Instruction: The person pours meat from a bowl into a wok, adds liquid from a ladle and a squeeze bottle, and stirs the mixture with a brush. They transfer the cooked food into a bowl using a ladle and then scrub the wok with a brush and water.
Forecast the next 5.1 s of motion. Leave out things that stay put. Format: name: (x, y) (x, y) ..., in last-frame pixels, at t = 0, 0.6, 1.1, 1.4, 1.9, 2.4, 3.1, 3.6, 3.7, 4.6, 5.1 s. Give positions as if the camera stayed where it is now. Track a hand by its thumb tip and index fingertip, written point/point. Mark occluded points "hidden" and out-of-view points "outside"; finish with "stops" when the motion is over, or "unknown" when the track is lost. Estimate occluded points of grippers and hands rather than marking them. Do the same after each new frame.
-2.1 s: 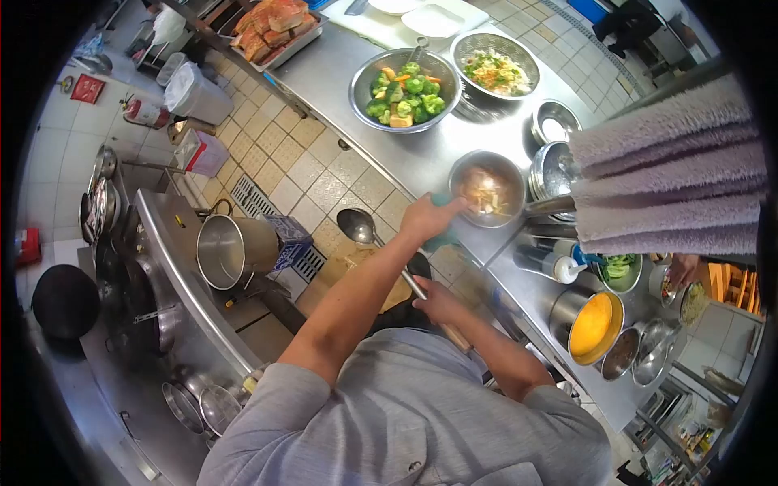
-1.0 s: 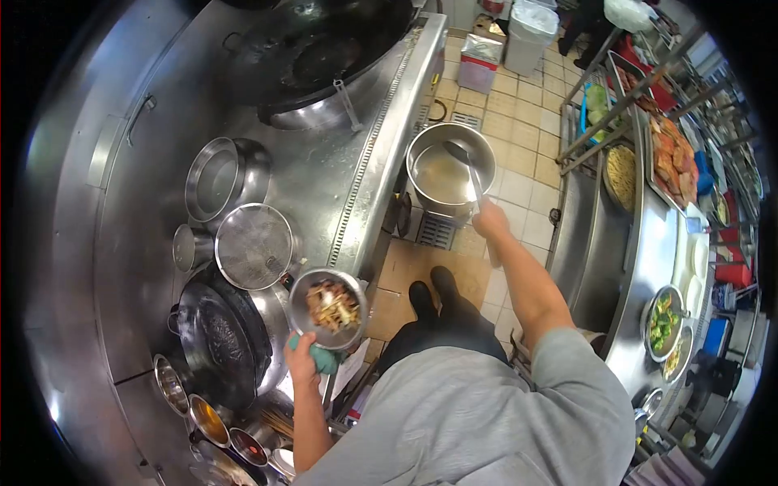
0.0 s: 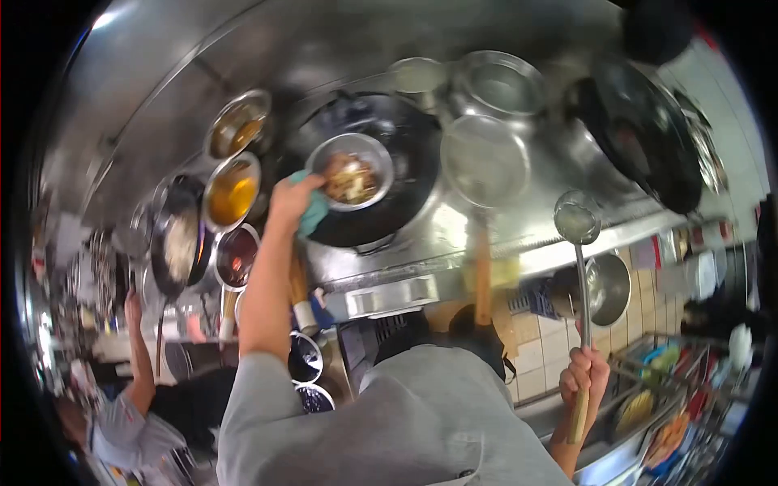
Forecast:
long steel ladle with wooden handle: (583, 298) (398, 209) (398, 205) (402, 204) (382, 203) (389, 203) (382, 210) (397, 215) (396, 211) (611, 441) outside
small steel bowl: (349, 171) (357, 168) (341, 159) (329, 148) (321, 151) (314, 139) (276, 125) (256, 149) (257, 153) (561, 377) outside
teal cloth: (311, 209) (327, 187) (326, 162) (315, 152) (303, 184) (295, 158) (256, 173) (246, 205) (246, 209) (516, 391) outside
pieces of meat: (350, 179) (335, 178) (320, 176) (302, 163) (321, 187) (321, 187) (321, 187) (337, 183) (338, 180) (358, 172) (358, 172)
left hand: (319, 179)/(318, 186) (335, 168)/(321, 170) (330, 161)/(320, 153) (317, 159)/(309, 143) (302, 158)/(290, 152) (302, 153)/(289, 148) (266, 157)/(252, 159) (248, 183)/(237, 190) (247, 188)/(235, 195) (543, 381)/(539, 363) outside
right hand: (588, 349)/(581, 323) (403, 251)/(409, 221) (398, 250)/(404, 220) (402, 246)/(406, 219) (380, 251)/(389, 216) (399, 260)/(408, 222) (400, 250)/(402, 214) (421, 265)/(423, 228) (423, 269)/(424, 232) (564, 483)/(583, 453) outside

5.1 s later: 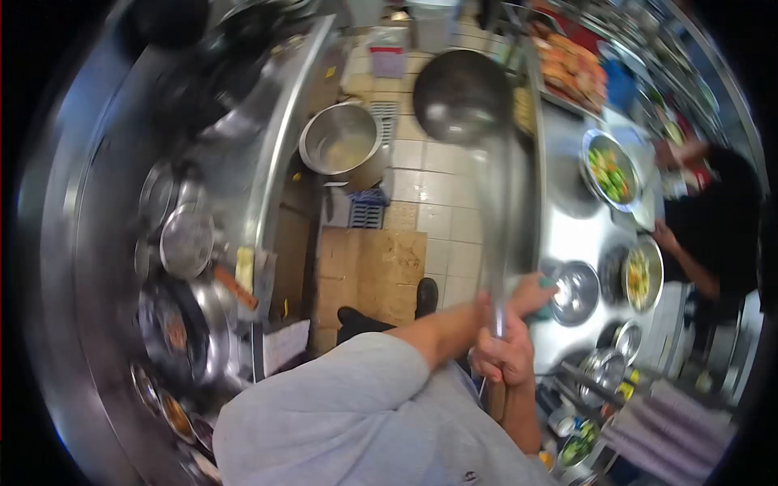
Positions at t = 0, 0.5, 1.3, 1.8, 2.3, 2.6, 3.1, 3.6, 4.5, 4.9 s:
long steel ladle with wooden handle: (496, 219) (258, 274) (244, 457) (256, 454) (253, 451) (253, 452) (192, 420) (158, 323) (265, 429) (254, 429)
teal cloth: (543, 300) (353, 303) (274, 423) (284, 420) (268, 420) (276, 413) (265, 408) (250, 399) (329, 438) (320, 438)
left hand: (559, 290)/(546, 283) (350, 294)/(352, 285) (261, 423)/(259, 416) (272, 424)/(280, 421) (261, 429)/(264, 419) (268, 420)/(273, 412) (257, 407)/(261, 403) (241, 396)/(246, 395) (320, 438)/(323, 439) (310, 438)/(315, 437)
right hand: (485, 342)/(480, 295) (328, 346)/(320, 305) (247, 445)/(240, 446) (256, 443)/(253, 445) (254, 441)/(252, 443) (254, 443)/(255, 443) (187, 402)/(194, 408) (172, 313)/(156, 314) (271, 416)/(262, 418) (258, 417)/(252, 415)

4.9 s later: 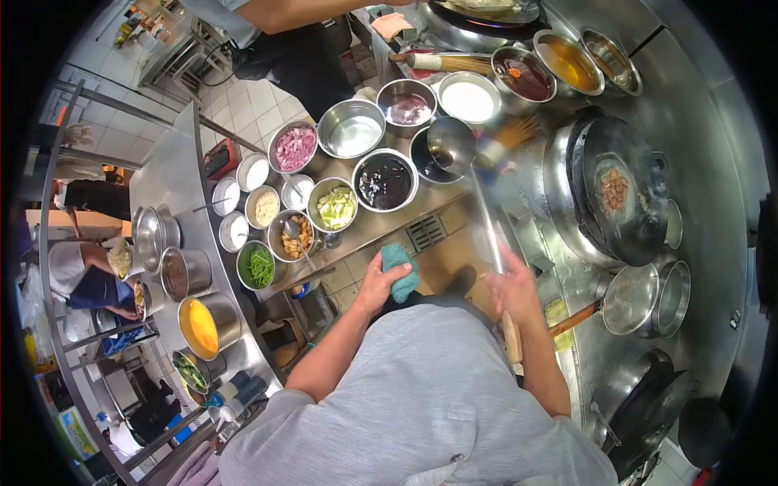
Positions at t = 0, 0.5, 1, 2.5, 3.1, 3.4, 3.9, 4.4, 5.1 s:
long steel ladle with wooden handle: (485, 225) (507, 220) (629, 249) (436, 239) (454, 232) (544, 234) (636, 258) (639, 253) (627, 237)
teal cloth: (399, 271) (418, 273) (463, 261) (399, 283) (425, 286) (482, 273) (540, 242) (539, 244) (533, 249)
left hand: (410, 265)/(405, 256) (431, 268)/(426, 259) (487, 259)/(480, 250) (405, 276)/(400, 267) (439, 287)/(423, 274) (502, 280)/(485, 255) (548, 256)/(544, 226) (550, 258)/(542, 222) (271, 366)/(270, 383)
right hand: (488, 278)/(496, 244) (523, 272)/(515, 243) (624, 294)/(624, 266) (460, 297)/(458, 255) (477, 290)/(469, 253) (565, 308)/(552, 273) (629, 289)/(634, 276) (631, 286)/(636, 275) (631, 258)/(632, 250)

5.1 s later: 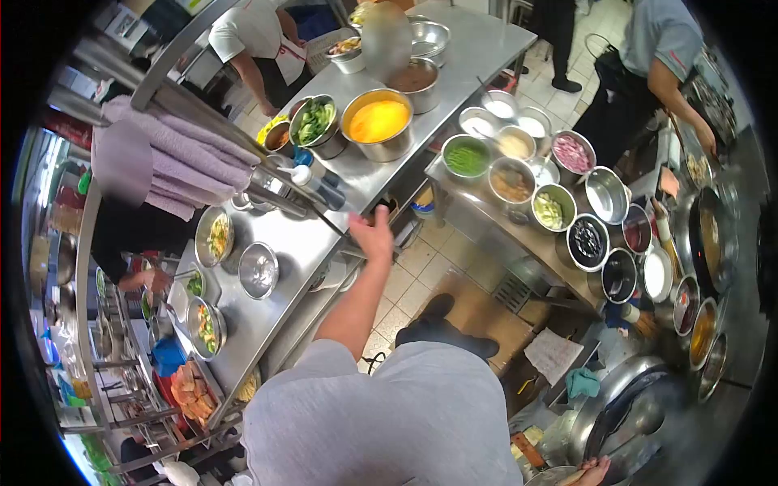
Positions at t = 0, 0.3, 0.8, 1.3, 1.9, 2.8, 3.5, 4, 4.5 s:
long steel ladle with wooden handle: (616, 448) (594, 471) (606, 477) (604, 485) (610, 482) (612, 457) (616, 461) (606, 461) (600, 467)
squeeze bottle with white cap: (319, 187) (314, 184) (424, 222) (638, 433) (641, 442) (362, 201) (339, 168) stops
squeeze bottle with blue cap: (316, 169) (316, 169) (316, 169) (316, 169) (316, 169) (316, 169) (310, 169) (310, 194) (508, 255)
left hand: (383, 207)/(352, 213) (335, 181)/(312, 182) (445, 242)/(427, 224) (619, 442)/(628, 418) (628, 446)/(645, 417) (385, 206)/(367, 202) (330, 177)/(299, 175) (327, 193)/(309, 193) (518, 275)/(497, 247)
right hand: (604, 461)/(607, 459) (580, 474)/(587, 469) (591, 475)/(597, 480) outside outside (597, 457)/(594, 456) (596, 466)/(591, 467) (583, 468)/(584, 465) (587, 469)/(596, 468)

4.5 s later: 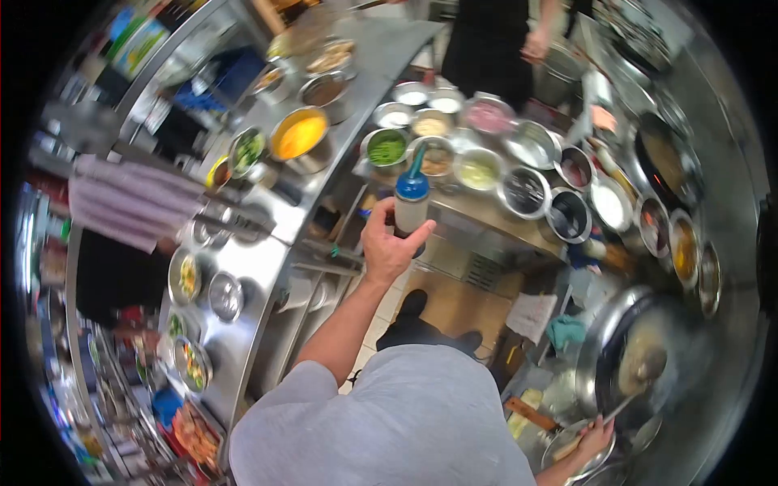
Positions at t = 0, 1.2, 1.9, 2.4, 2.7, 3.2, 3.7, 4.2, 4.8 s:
long steel ladle with wooden handle: (615, 411) (628, 434) (630, 429) (628, 427) (625, 413) (622, 405) (633, 404) (629, 427) (631, 461)
squeeze bottle with blue cap: (411, 207) (664, 371) (664, 366) (663, 361) (665, 345) (363, 203) (268, 218) (274, 213) (274, 213)
white towel: (530, 315) (530, 315) (530, 315) (530, 315) (530, 315) (530, 315) (530, 315) (530, 315) (512, 312)
left hand: (431, 224)/(403, 205) (643, 358)/(656, 345) (643, 355)/(655, 343) (642, 354)/(655, 339) (644, 350)/(654, 326) (376, 205)/(358, 199) (278, 204)/(258, 213) (357, 234)/(339, 223) (534, 309)/(544, 296)
right hand: (600, 417)/(612, 413) (597, 461)/(607, 448) (604, 455)/(610, 442) (604, 451)/(610, 438) (606, 424)/(615, 420) (594, 415)/(607, 415) (619, 409)/(627, 411) (596, 450)/(611, 448) (618, 465)/(622, 467)

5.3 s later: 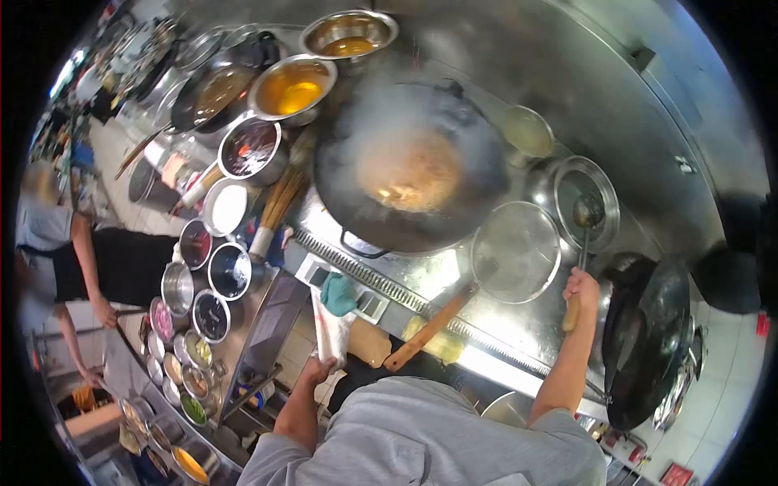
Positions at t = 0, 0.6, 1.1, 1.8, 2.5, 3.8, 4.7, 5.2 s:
long steel ladle with wooden handle: (583, 253) (587, 163) (581, 259) (614, 221) (546, 298) (577, 308) (223, 276) (223, 250)
teal cloth: (338, 293) (338, 293) (338, 293) (330, 329) (295, 343) (276, 320) (230, 301) (232, 246)
left hand: (335, 358)/(324, 360) (320, 364)/(318, 364) (340, 317)/(304, 290) (329, 327)/(334, 315) (298, 342)/(297, 330) (276, 314)/(273, 298) (224, 298)/(224, 278) (228, 243)/(211, 237)
right hand: (576, 269)/(572, 271) (578, 169)/(582, 180) (564, 279)/(568, 274) (580, 252)/(595, 245) (525, 320)/(538, 308) (584, 328)/(572, 311) (219, 288)/(226, 270) (231, 273)/(235, 250)

